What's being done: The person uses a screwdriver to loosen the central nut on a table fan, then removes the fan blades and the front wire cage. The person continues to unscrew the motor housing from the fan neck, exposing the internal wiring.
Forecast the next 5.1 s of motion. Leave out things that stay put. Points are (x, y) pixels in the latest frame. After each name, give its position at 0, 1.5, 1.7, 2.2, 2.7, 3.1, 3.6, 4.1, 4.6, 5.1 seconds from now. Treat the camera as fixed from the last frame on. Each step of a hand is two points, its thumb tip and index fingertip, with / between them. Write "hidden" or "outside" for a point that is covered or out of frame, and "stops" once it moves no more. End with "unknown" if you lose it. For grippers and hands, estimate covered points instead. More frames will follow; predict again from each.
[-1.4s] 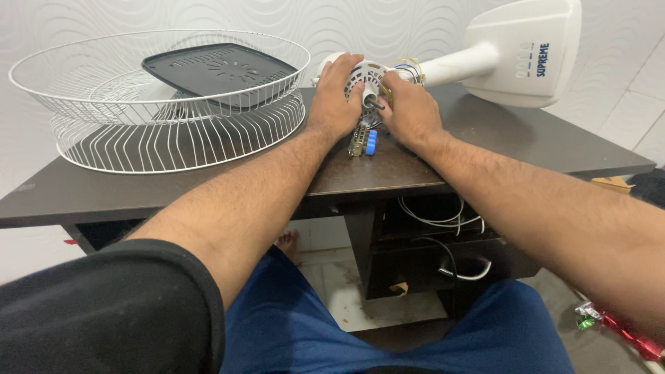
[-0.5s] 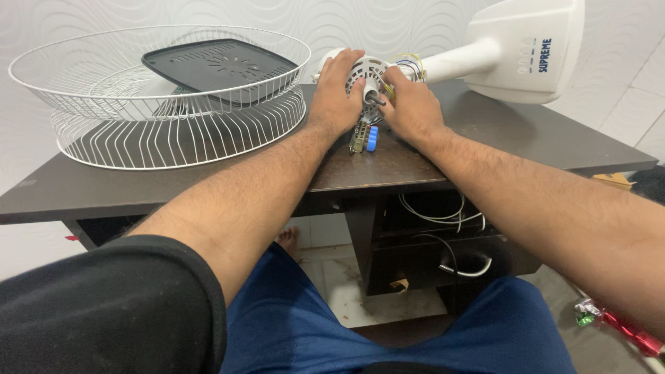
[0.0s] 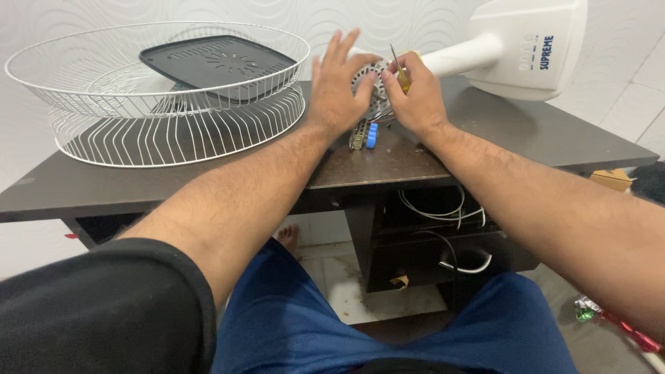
yellow-handled screwdriver: (401, 73) (422, 55) (424, 53) (384, 93) (377, 102) (379, 101) (381, 102) (380, 103) (371, 98) (366, 97)
left hand: (371, 80)/(374, 58) (326, 88)/(316, 85) (336, 76)/(322, 62) (344, 80)/(345, 57) (344, 78)/(344, 57) (344, 77)/(343, 55) (346, 82)/(343, 56) stops
right hand: (386, 75)/(395, 71) (423, 53)/(419, 69) (424, 56)/(419, 60) (389, 97)/(392, 90) (372, 104)/(373, 92) (373, 104)/(373, 94) (374, 106)/(375, 95) (376, 107)/(382, 97) (375, 92)/(383, 94) (367, 97)/(371, 97)

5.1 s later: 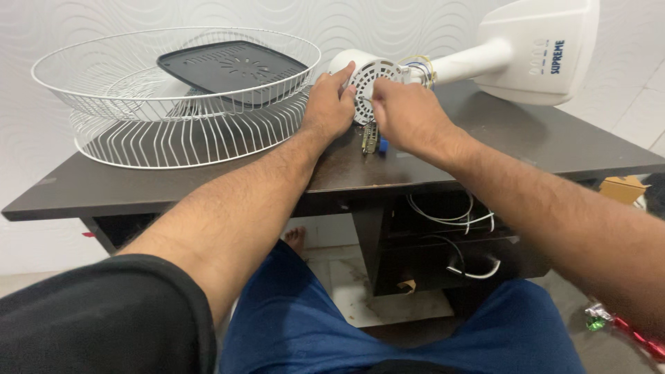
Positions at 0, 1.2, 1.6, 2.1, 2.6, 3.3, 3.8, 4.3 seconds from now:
left hand: (352, 89)/(351, 62) (352, 90)/(351, 63) (352, 90)/(351, 63) (352, 89)/(351, 62) (354, 91)/(347, 65) (378, 89)/(372, 112) (377, 90)/(372, 107) (366, 93)/(382, 100)
right hand: (375, 103)/(379, 103) (373, 98)/(398, 104) (378, 104)/(383, 88) (376, 100)/(391, 90) (376, 99)/(394, 96) (368, 116)/(373, 64) (367, 59)/(361, 48) (368, 67)/(359, 54)

